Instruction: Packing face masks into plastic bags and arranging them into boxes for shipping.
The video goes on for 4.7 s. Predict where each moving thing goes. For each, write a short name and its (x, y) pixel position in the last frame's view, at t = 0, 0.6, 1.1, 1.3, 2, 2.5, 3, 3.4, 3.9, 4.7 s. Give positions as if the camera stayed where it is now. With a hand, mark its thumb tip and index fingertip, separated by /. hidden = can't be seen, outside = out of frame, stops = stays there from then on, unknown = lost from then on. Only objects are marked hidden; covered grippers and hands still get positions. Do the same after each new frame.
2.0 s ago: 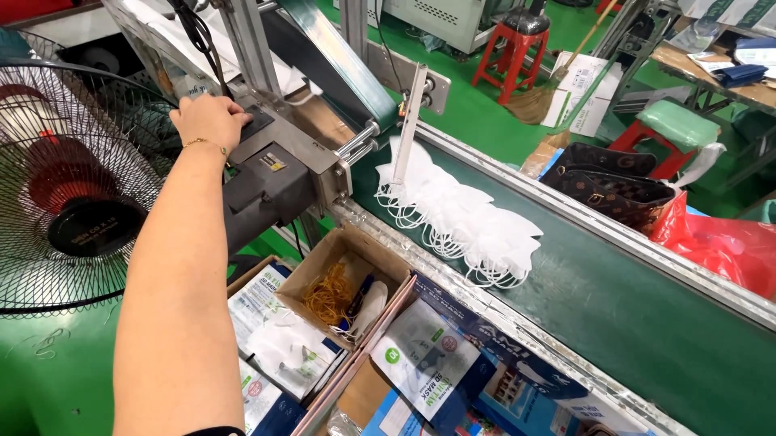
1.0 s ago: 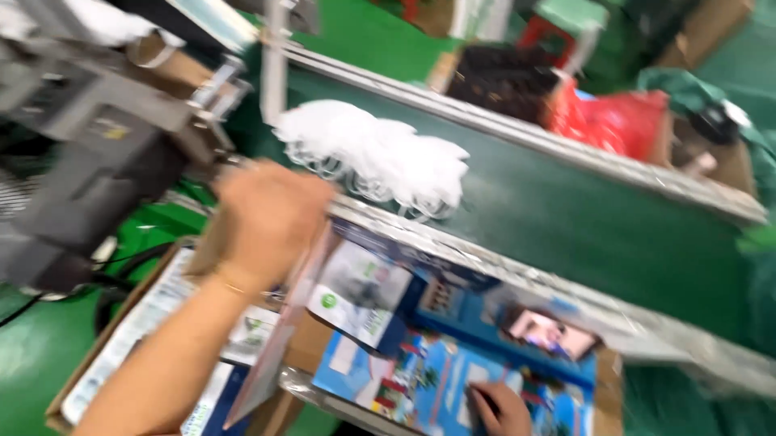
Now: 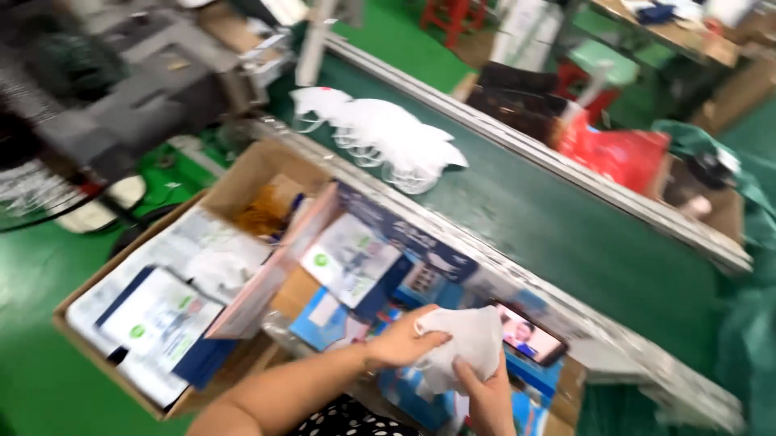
stack of white face masks: (463, 342) (455, 354) (454, 359) (462, 356) (479, 346) (459, 362) (470, 345) hidden hidden hidden
stack of white face masks: (426, 154) (426, 154) (426, 154) (426, 154) (426, 154) (426, 154) (426, 154) (426, 154) (426, 154) (532, 212)
white and navy plastic mask bag: (354, 264) (354, 264) (354, 264) (354, 264) (354, 264) (384, 272) (415, 330) (417, 381) (432, 390) hidden
left hand: (448, 340)/(453, 327) (429, 372)/(454, 324) (435, 354)/(457, 322) (438, 361)/(461, 320) (398, 288)/(398, 284) (421, 289)/(413, 288) (452, 341)/(446, 333) (460, 345)/(454, 339) (456, 369)/(451, 359) (491, 223)/(503, 209)
right hand: (474, 357)/(483, 329) (455, 375)/(489, 341) (448, 370)/(476, 331) (457, 364)/(467, 337) (479, 368)/(481, 357) (451, 363)/(453, 352) (455, 359)/(450, 354) (455, 386)/(446, 373) (462, 375)/(462, 370) (587, 395)/(616, 384)

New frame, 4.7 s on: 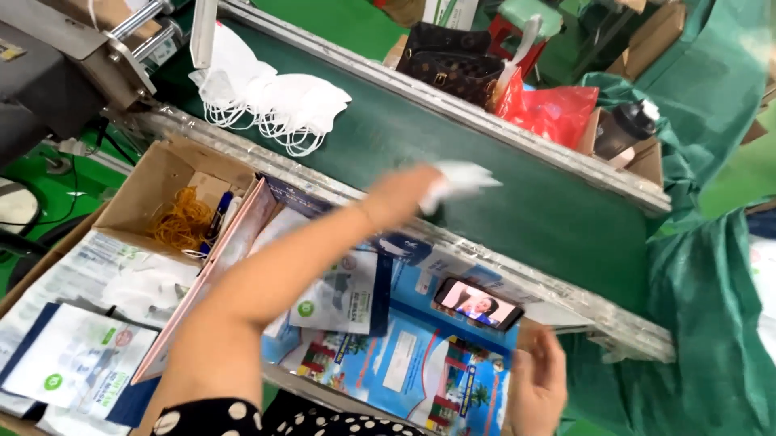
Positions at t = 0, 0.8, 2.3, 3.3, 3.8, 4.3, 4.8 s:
stack of white face masks: (458, 182) (410, 336) (406, 348) (422, 347) hidden hidden hidden
stack of white face masks: (304, 105) (304, 105) (304, 105) (304, 105) (304, 105) (304, 105) (366, 134)
white and navy plastic mask bag: (342, 292) (342, 292) (341, 287) (371, 359) (385, 359) (380, 377) hidden
left hand: (423, 197)/(433, 181) (392, 349)/(398, 297) (386, 313)/(380, 301) (404, 331)/(400, 313) (409, 323)/(400, 320) (407, 343)/(402, 333) (366, 153)/(360, 123)
right hand: (528, 346)/(551, 330) (425, 359)/(437, 340) (421, 369)/(414, 349) (413, 366)/(410, 359) (420, 374)/(417, 358) (435, 353)/(431, 345) (624, 379)/(624, 361)

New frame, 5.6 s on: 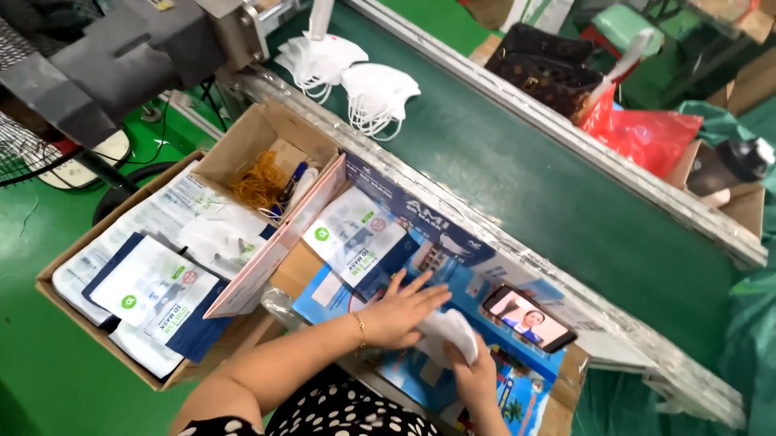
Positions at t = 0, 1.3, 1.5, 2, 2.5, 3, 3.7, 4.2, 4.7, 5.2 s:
stack of white face masks: (450, 335) (499, 398) (497, 381) (438, 331) (453, 323) (444, 343) hidden hidden hidden hidden
stack of white face masks: (380, 92) (380, 92) (380, 92) (380, 92) (380, 92) (380, 92) (380, 92) (380, 92) (520, 276) (471, 339)
white and navy plastic mask bag: (359, 240) (359, 240) (359, 240) (363, 229) (430, 283) (473, 340) (459, 354) outside hidden hidden
left hand: (419, 343)/(453, 302) (389, 283)/(394, 268) (384, 271)/(383, 255) (380, 254)/(374, 246) (421, 326)/(415, 319) (439, 323)/(438, 318) (439, 346)/(444, 335) (461, 206)/(468, 164) (463, 275)/(463, 262) (417, 358)/(453, 311)
right hand: (446, 351)/(465, 323) (488, 391)/(480, 367) (488, 377)/(488, 356) (441, 361)/(441, 339) (435, 326)/(444, 324) (428, 372)/(422, 355) (440, 364)/(440, 346) outside/(714, 411) (512, 361)/(547, 327) (429, 360)/(448, 330)

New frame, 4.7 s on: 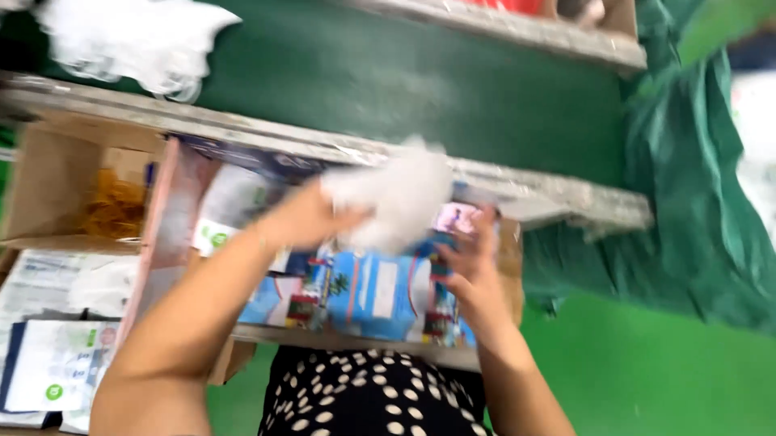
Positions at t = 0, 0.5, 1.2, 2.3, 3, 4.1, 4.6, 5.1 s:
stack of white face masks: (394, 196) (390, 273) (419, 272) (392, 263) hidden hidden hidden hidden
stack of white face masks: (176, 39) (176, 39) (176, 39) (176, 39) (176, 39) (382, 262) (383, 278) (375, 275)
white and navy plastic mask bag: (242, 216) (242, 216) (252, 218) (356, 294) (360, 314) hidden hidden hidden
left hand: (366, 207)/(365, 192) (369, 299)/(381, 241) (304, 239)/(298, 230) (367, 265)/(359, 235) (384, 288)/(376, 282) (362, 281)/(363, 221) (358, 285)/(372, 242) (297, 225)/(289, 221)
right hand: (443, 267)/(465, 218) (382, 293)/(387, 258) (443, 272)/(445, 270) (384, 292)/(380, 276) (400, 295)/(400, 289) (395, 286)/(405, 250) (388, 293)/(385, 272) (394, 281)/(393, 269)

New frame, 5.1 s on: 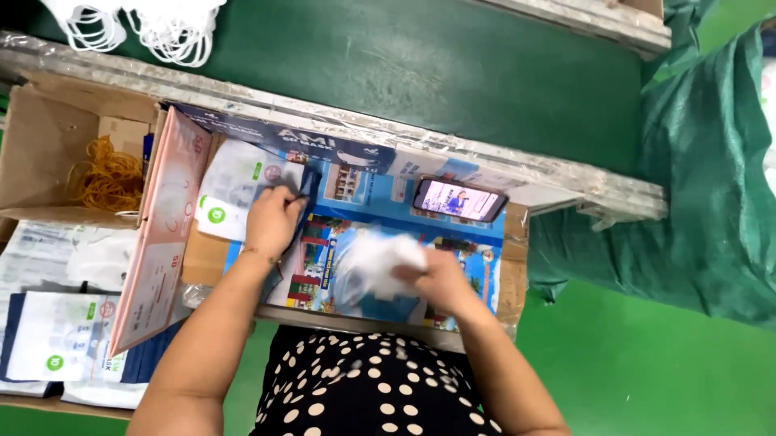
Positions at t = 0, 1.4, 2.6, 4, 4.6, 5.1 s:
stack of white face masks: (176, 22) (176, 22) outside (398, 267) (392, 269) (390, 259)
white and navy plastic mask bag: (252, 194) (385, 289) hidden hidden hidden hidden
white and navy plastic mask bag: hidden (253, 197) (253, 197) (253, 197) (262, 194) (326, 220)
left hand: (300, 204)/(291, 199) (370, 247)/(363, 241) (205, 49)/outside (368, 278)/(385, 235) (297, 209)/(289, 206) (357, 247)/(346, 250)
right hand: (400, 266)/(399, 254) (390, 280)/(386, 257) (539, 244)/(535, 227) (386, 281)/(381, 265) (406, 284)/(400, 259) (380, 257)/(388, 243)

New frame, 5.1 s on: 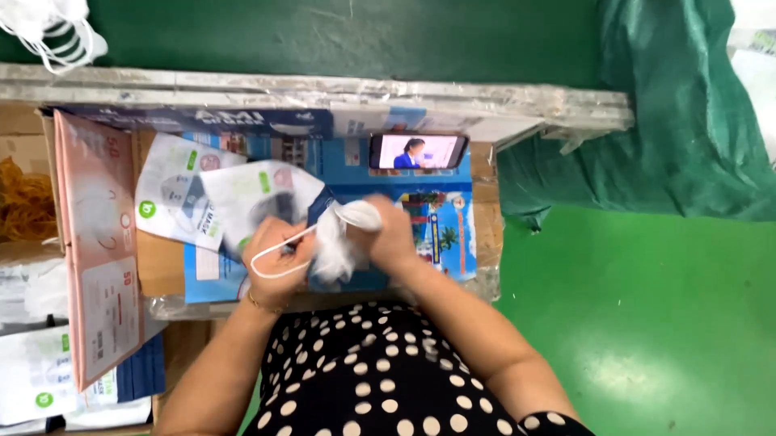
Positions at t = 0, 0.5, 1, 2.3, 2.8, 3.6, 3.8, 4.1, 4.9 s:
stack of white face masks: (51, 22) (51, 22) (51, 22) outside (348, 208) (447, 269) (353, 226) (335, 261) (356, 215)
white and navy plastic mask bag: (267, 203) (310, 257) (316, 257) hidden hidden hidden hidden hidden hidden
white and navy plastic mask bag: (184, 191) (184, 191) (184, 191) (184, 191) (184, 191) (184, 191) (187, 184) (207, 202) (295, 228)
left hand: (313, 224)/(302, 230) (323, 229)/(313, 208) (332, 226)/(329, 225) outside (317, 230)/(299, 174) (252, 203)/(248, 187) (243, 202)/(238, 190) (261, 198)/(249, 204) (342, 236)/(330, 240)
right hand: (343, 227)/(348, 211) (342, 264)/(337, 246) (353, 268)/(350, 257) (476, 185)/(467, 176) (371, 227)/(380, 194) (390, 229)/(381, 213) (386, 224)/(379, 207) (359, 262)/(350, 245) (354, 234)/(355, 212)

